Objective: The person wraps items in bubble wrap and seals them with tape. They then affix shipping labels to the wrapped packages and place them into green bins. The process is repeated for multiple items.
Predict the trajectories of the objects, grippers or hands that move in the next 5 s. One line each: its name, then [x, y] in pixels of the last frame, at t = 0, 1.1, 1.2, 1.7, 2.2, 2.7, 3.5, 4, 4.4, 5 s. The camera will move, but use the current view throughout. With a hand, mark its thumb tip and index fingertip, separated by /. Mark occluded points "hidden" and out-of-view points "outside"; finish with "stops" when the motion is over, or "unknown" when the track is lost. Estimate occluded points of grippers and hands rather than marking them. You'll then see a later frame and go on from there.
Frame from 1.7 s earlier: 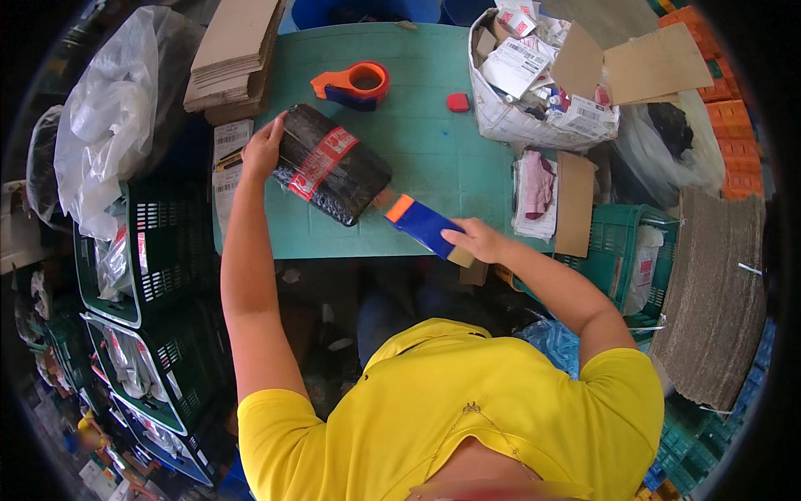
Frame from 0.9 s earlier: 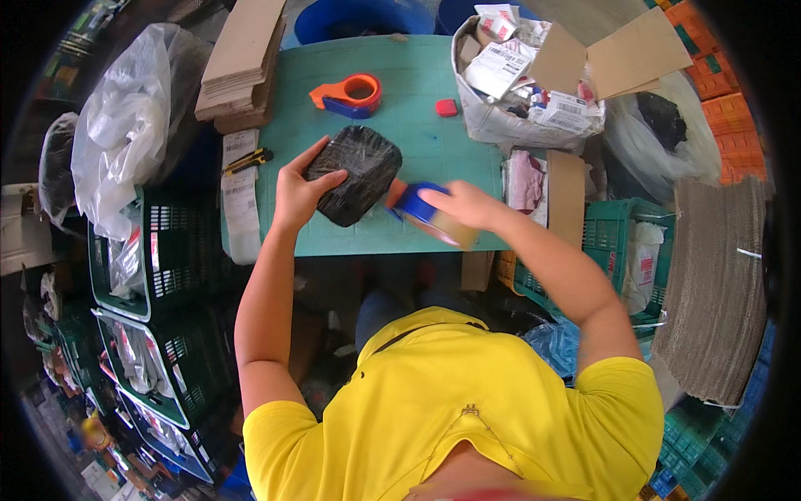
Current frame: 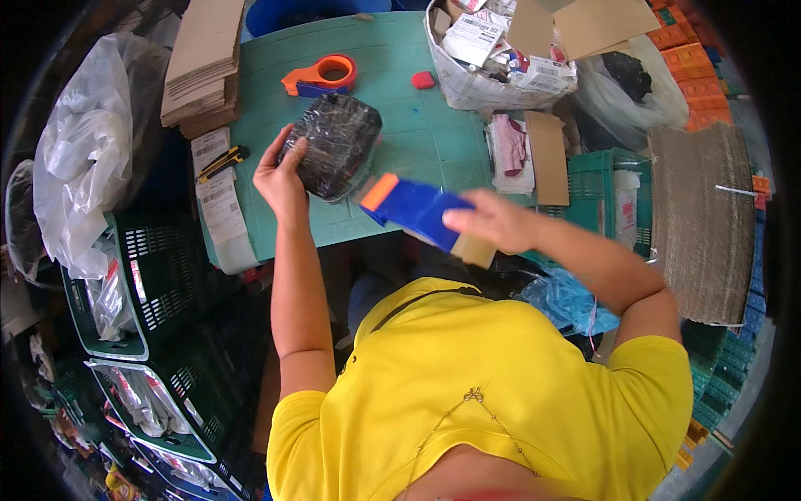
black wrapped parcel with red fragile tape: [334, 145] [357, 186] [357, 188] [359, 174] [359, 174] [359, 174] [354, 158] [353, 177] [355, 181] [347, 184]
orange and blue dispenser with clear tape: [425, 217] [449, 139] stops
white shipping label: [224, 219] [224, 219] [224, 219] [234, 242] [216, 245] [282, 208] [354, 182] [346, 185] [326, 193] [340, 182]
white label backing paper: hidden hidden hidden hidden hidden [270, 253] [257, 174] [269, 176] [243, 171] [368, 184]
left hand: [304, 143]/[292, 128] [333, 254]/[335, 196] [323, 249]/[325, 199] [244, 276]/[248, 277] [246, 264]/[257, 261] [297, 209]/[293, 198] [369, 222]/[323, 168] [399, 223]/[399, 186] [367, 202]/[340, 162] [290, 236]/[323, 194]
right hand: [435, 218]/[432, 224] [349, 148]/[378, 110] [329, 174]/[336, 129] [231, 247]/[226, 242] [237, 247]/[228, 243] [311, 215]/[328, 203] [386, 195]/[405, 184] [390, 120]/[393, 124] [239, 167]/[237, 149] [378, 131]/[396, 134]

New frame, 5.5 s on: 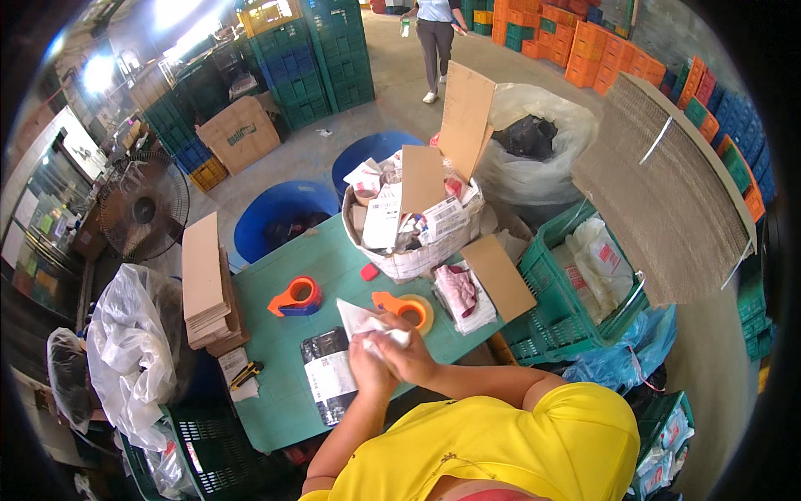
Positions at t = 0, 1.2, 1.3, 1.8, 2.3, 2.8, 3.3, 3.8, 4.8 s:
black wrapped parcel with red fragile tape: [329, 376] [329, 376] [329, 376] [329, 376] [329, 376] [335, 375] [333, 360] [329, 359] [329, 367]
white shipping label: [329, 374] [329, 374] [329, 374] [329, 374] [329, 374] [330, 376] [330, 358] [328, 356] [331, 365]
white label backing paper: [373, 328] [519, 227] [524, 219] [507, 180] [523, 184] [510, 203] hidden hidden hidden
small red stamp: [369, 272] [369, 272] [369, 272] [369, 272] [369, 272] [369, 272] [369, 272] [339, 299] [372, 287]
left hand: [357, 329]/[374, 319] [352, 315]/[352, 310] [376, 356]/[389, 328] [268, 482]/[220, 486] [343, 430]/[333, 446] [358, 393]/[337, 420] [324, 391]/[296, 374] [325, 386]/[304, 380] [320, 387]/[304, 382]
right hand: [372, 342]/[363, 319] [508, 215]/[516, 225] [517, 206]/[518, 209] [501, 174]/[512, 173] [516, 179]/[526, 186] [510, 183]/[534, 173] [353, 318]/[343, 308] [335, 309]/[343, 290] [325, 355]/[332, 338]

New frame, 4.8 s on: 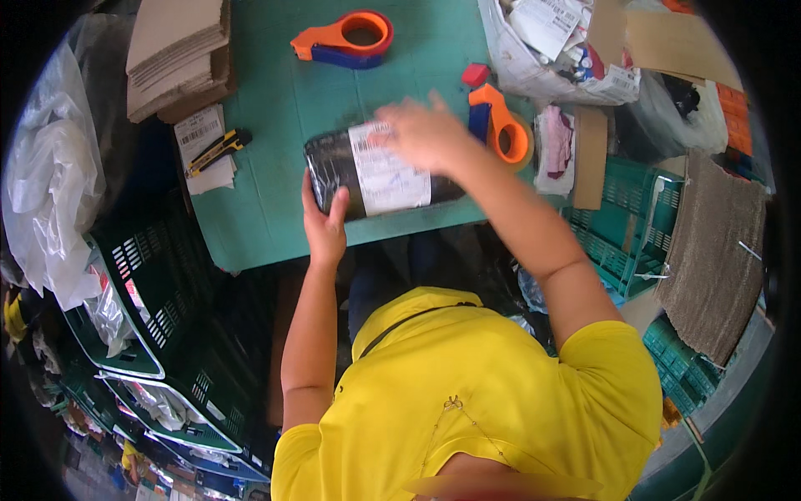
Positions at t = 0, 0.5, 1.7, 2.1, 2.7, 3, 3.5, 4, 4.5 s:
black wrapped parcel with red fragile tape: [382, 169] [386, 156] outside outside hidden hidden hidden hidden hidden
white shipping label: [390, 169] [390, 152] outside outside hidden hidden hidden hidden hidden
yellow and black utility knife: [219, 150] [219, 150] [219, 150] [219, 150] [318, 103] [318, 100] [315, 97] [207, 155] [218, 151]
strip of white shipping labels: [204, 143] [204, 143] [204, 143] [204, 143] [219, 142] [218, 141] [219, 145] [244, 212] [230, 194]
left hand: [344, 189]/[311, 171] [334, 170]/[311, 163] [401, 163]/[393, 143] [215, 211]/[212, 209] [223, 174]/[216, 182] [218, 174]/[212, 181] [220, 182]/[215, 181] [264, 293]/[264, 288] [253, 242]/[231, 226]
right hand: [373, 144]/[381, 116] [394, 123]/[413, 89] outside [280, 23]/[287, 15] [329, 116]/[341, 90] [331, 112]/[345, 88] [328, 111]/[342, 88] [229, 161]/[222, 136] [333, 33]/[324, 1]

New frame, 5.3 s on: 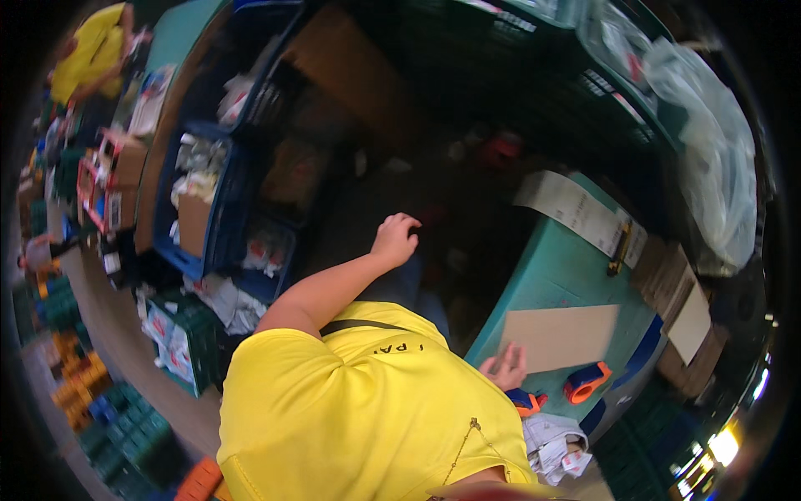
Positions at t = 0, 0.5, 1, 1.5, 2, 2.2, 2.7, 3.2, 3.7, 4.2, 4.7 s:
orange and blue dispenser with clear tape: [524, 402] [524, 402] [524, 402] [524, 402] [524, 402] [524, 402] [524, 402] [524, 402] [524, 402] [547, 399] [504, 371]
brown cardboard sheet: [559, 337] [547, 321] [547, 321] [547, 321] [541, 328] [533, 325] [536, 324] [528, 327] [529, 333] [511, 338] [544, 347]
cream-coloured packet with red print: hidden hidden [313, 187] [351, 224] [586, 371] [537, 315] [532, 317] [526, 319] hidden hidden hidden
left hand: [413, 237]/[416, 227] [310, 225]/[308, 223] [306, 189]/[307, 187] [362, 211]/[368, 213] [483, 301]/[510, 312] [472, 284]/[495, 304] [571, 313]/[586, 315] [557, 318]/[581, 311] [509, 321]/[540, 347] [493, 317]/[503, 332] [545, 331]/[551, 326]
right hand: [502, 358]/[519, 340] [486, 345]/[503, 332] [447, 348]/[457, 341] [337, 230]/[355, 205] [545, 377]/[565, 360] [493, 343]/[498, 326] [529, 315]/[543, 322] [461, 337]/[484, 332] [517, 337]/[516, 340] [537, 403]/[528, 398] [513, 391]/[505, 373]

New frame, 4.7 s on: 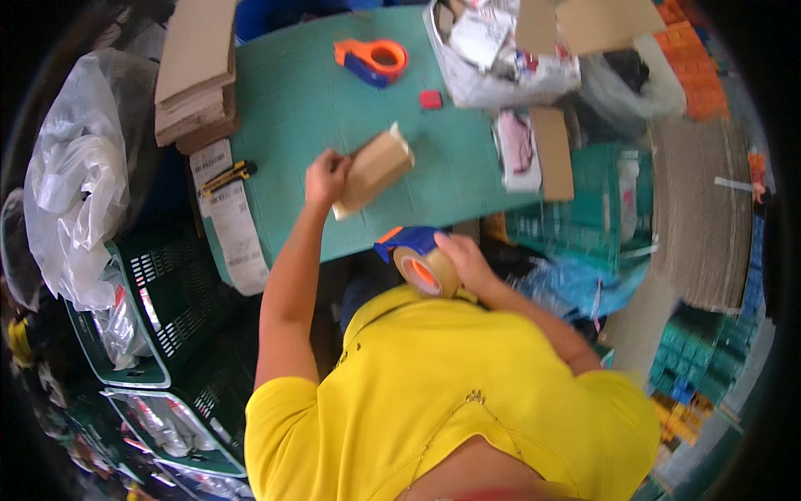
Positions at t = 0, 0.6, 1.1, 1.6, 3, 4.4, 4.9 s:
orange and blue dispenser with clear tape: [418, 258] [414, 203] [405, 190] [453, 175] [476, 171] stops
brown cardboard sheet: [372, 170] [377, 191] [362, 159] [372, 176] stops
black bubble wrap sheet: hidden hidden hidden hidden [52, 234] [187, 377] [291, 218]
large translucent white plastic bag: [88, 175] [88, 175] [88, 175] [88, 175] [104, 175] [101, 186] [101, 186]
left hand: [357, 173]/[349, 168] [371, 207]/[370, 204] [369, 196]/[341, 164] [355, 161]/[331, 131] [55, 278]/[66, 257] [222, 406]/[205, 385] [234, 231]/[204, 223]
right hand: [434, 220]/[421, 233] [419, 196]/[418, 209] [420, 173]/[411, 192] [440, 205]/[455, 190] [105, 165]/[74, 160] [192, 388]/[139, 406] [373, 137]/[333, 87]

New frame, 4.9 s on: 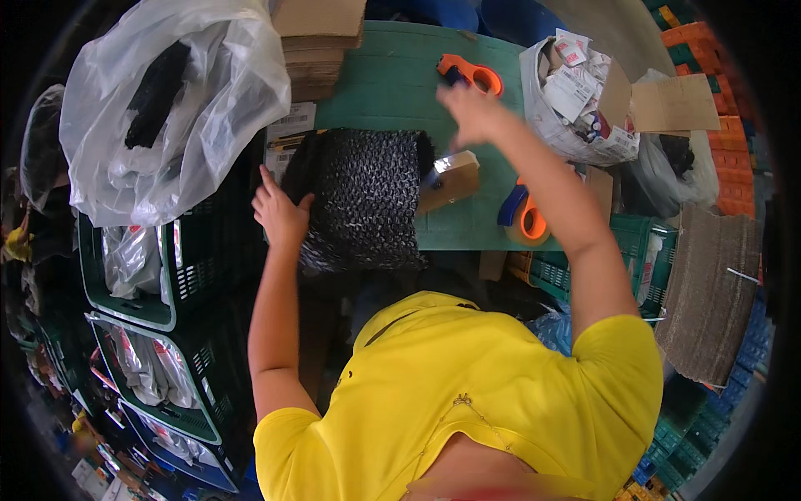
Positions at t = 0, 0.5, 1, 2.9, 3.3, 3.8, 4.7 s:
orange and blue dispenser with clear tape: [524, 213] [524, 213] [524, 213] [507, 158] [532, 166] [528, 194] [533, 203]
orange and blue dispenser with red tape: [472, 76] [472, 76] [472, 76] [472, 76] [472, 76] [472, 76] [477, 218]
brown cardboard sheet: [448, 182] [500, 230] [486, 217] hidden hidden hidden hidden
black bubble wrap sheet: [358, 198] [410, 201] [422, 176] [424, 185] [412, 182] [422, 184] [439, 184]
left hand: [296, 193]/[268, 174] [399, 231]/[395, 191] [439, 252]/[438, 213] [434, 214]/[403, 192] [399, 173]/[375, 172] [403, 177]/[384, 174] [415, 199]/[396, 180]
right hand: [460, 149]/[437, 91] [487, 227]/[513, 180] [494, 238]/[511, 190] [440, 161]/[447, 158] [528, 193]/[529, 185] [522, 201]/[517, 188] [480, 224]/[480, 232]

